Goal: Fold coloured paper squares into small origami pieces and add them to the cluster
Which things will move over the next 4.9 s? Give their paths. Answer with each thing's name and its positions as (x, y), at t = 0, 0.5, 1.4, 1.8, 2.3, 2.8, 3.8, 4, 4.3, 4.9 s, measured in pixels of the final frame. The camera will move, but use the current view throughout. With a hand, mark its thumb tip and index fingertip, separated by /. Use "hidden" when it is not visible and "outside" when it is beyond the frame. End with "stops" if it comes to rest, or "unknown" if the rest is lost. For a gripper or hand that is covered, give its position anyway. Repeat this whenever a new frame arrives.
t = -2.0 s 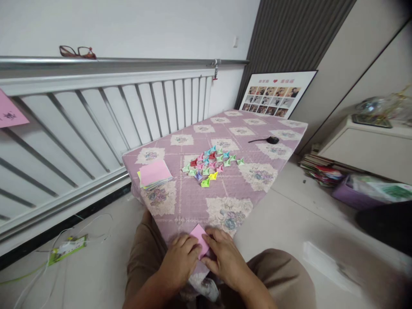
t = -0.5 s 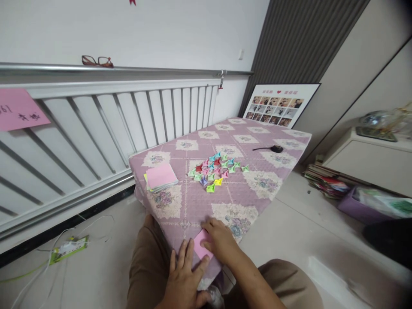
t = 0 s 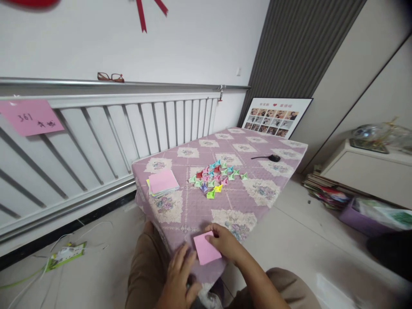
pink folded paper: (207, 248) (203, 238) (202, 250) stops
left hand: (197, 287)/(198, 256) (203, 246)/(204, 243) (194, 247)/(198, 241) (193, 246)/(198, 242) (193, 244)/(196, 247) (192, 258)/(199, 250) (193, 265)/(202, 254) (191, 265)/(200, 254) (190, 263)/(201, 249) (189, 273)/(201, 261)
right hand: (207, 238)/(206, 235) (210, 238)/(214, 246) (210, 252)/(206, 238) (209, 251)/(206, 239) (211, 251)/(209, 251) (214, 257)/(209, 253) (209, 252)/(208, 256) (209, 255)/(208, 259) stops

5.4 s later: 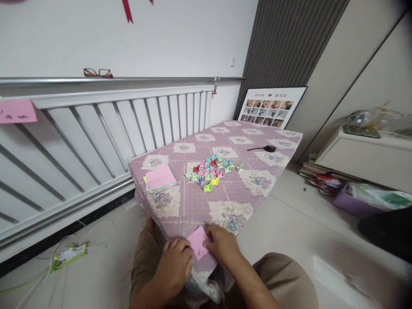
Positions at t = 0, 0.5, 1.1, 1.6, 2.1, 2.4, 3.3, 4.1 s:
pink folded paper: (198, 242) (199, 243) (199, 244) (198, 246) (202, 234) (202, 243) (200, 241) (199, 237)
left hand: (190, 257)/(195, 253) (194, 244)/(192, 235) (194, 246)/(192, 236) (192, 242)/(192, 240) (193, 231)/(198, 233) (193, 242)/(198, 245) (192, 240)/(190, 246) (192, 239)/(189, 245)
right hand: (209, 242)/(208, 236) (207, 245)/(208, 236) (207, 247)/(207, 237) (204, 244)/(204, 239) (206, 232)/(205, 234) (204, 241)/(205, 244) (207, 237)/(212, 246) (201, 251)/(196, 241)

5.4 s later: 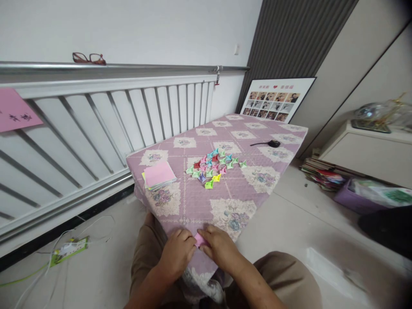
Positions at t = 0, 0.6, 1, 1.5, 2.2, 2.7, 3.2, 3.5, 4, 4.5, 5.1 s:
pink folded paper: (200, 239) (199, 238) (203, 229) (209, 229) (210, 229) (211, 233) (205, 242) (204, 246) (204, 247) (202, 244) (196, 249)
left hand: (194, 245)/(197, 244) (194, 235)/(198, 233) (200, 231)/(198, 225) (204, 233)/(204, 228) (208, 230)/(207, 233) (203, 235)/(208, 234) (196, 239)/(202, 240) (196, 242)/(201, 242) (196, 253)/(202, 243) (212, 296)/(207, 255) (206, 284)/(205, 257)
right hand: (203, 246)/(197, 231) (205, 235)/(203, 238) (209, 230)/(205, 234) (211, 230)/(208, 234) (214, 231)/(213, 234) (217, 234)/(212, 234) (210, 239)/(207, 238) (209, 245)/(204, 236) (207, 259)/(203, 236) (208, 272)/(205, 238) (190, 231)/(190, 213)

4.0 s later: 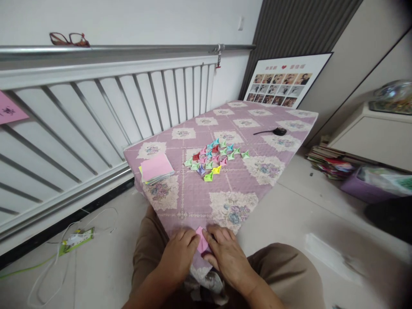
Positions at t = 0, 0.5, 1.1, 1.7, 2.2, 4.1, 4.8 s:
pink folded paper: (202, 241) (200, 238) (195, 243) (196, 243) (202, 240) (245, 188) (252, 167)
left hand: (194, 247)/(201, 237) (210, 290)/(205, 249) (204, 277)/(203, 251) (202, 271)/(203, 250) (201, 271)/(203, 247) unknown
right hand: (205, 253)/(201, 231) (206, 265)/(203, 232) (188, 225)/(188, 207) (188, 224)/(189, 205) (196, 211)/(194, 201) (250, 182)/(250, 190) (256, 159)/(256, 164)

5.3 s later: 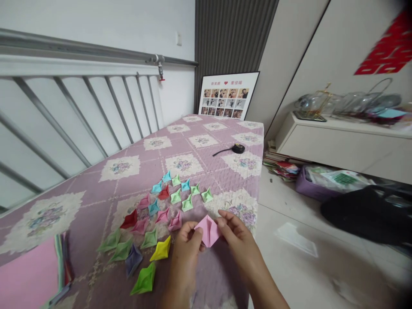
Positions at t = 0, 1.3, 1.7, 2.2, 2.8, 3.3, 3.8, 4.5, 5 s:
pink folded paper: (208, 230) (206, 229) (205, 229) (210, 232) (210, 235) (206, 233) (205, 240) (206, 237) (214, 233)
left hand: (204, 226)/(202, 229) (201, 229)/(203, 223) (199, 229)/(203, 224) (202, 230)/(204, 231) (205, 230)/(200, 221) (202, 226)/(202, 231) (202, 226)/(202, 234) (201, 225)/(201, 232) (210, 231)/(205, 237)
right hand: (218, 219)/(217, 213) (213, 224)/(210, 226) (208, 230)/(208, 230) (214, 225)/(215, 235) (214, 223)/(217, 221) (211, 225)/(214, 233) (208, 227)/(212, 238) (202, 233)/(204, 239) (212, 225)/(215, 226)

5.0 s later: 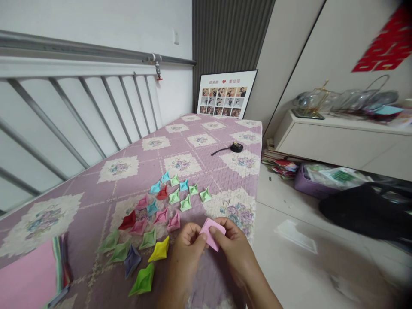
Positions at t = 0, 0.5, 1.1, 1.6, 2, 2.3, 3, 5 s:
pink folded paper: (212, 233) (208, 226) (204, 230) (203, 231) (205, 234) (209, 233) (205, 230) (202, 232)
left hand: (208, 230)/(203, 237) (205, 229)/(200, 233) (205, 231)/(202, 228) (202, 232)/(202, 230) (205, 235)/(206, 232) (210, 240)/(209, 232) (204, 234)/(194, 213) unknown
right hand: (210, 225)/(213, 226) (209, 225)/(210, 232) (207, 228)/(208, 236) (211, 229)/(210, 225) (212, 227)/(210, 236) (214, 227)/(214, 237) (208, 226)/(213, 226) (209, 225)/(210, 233)

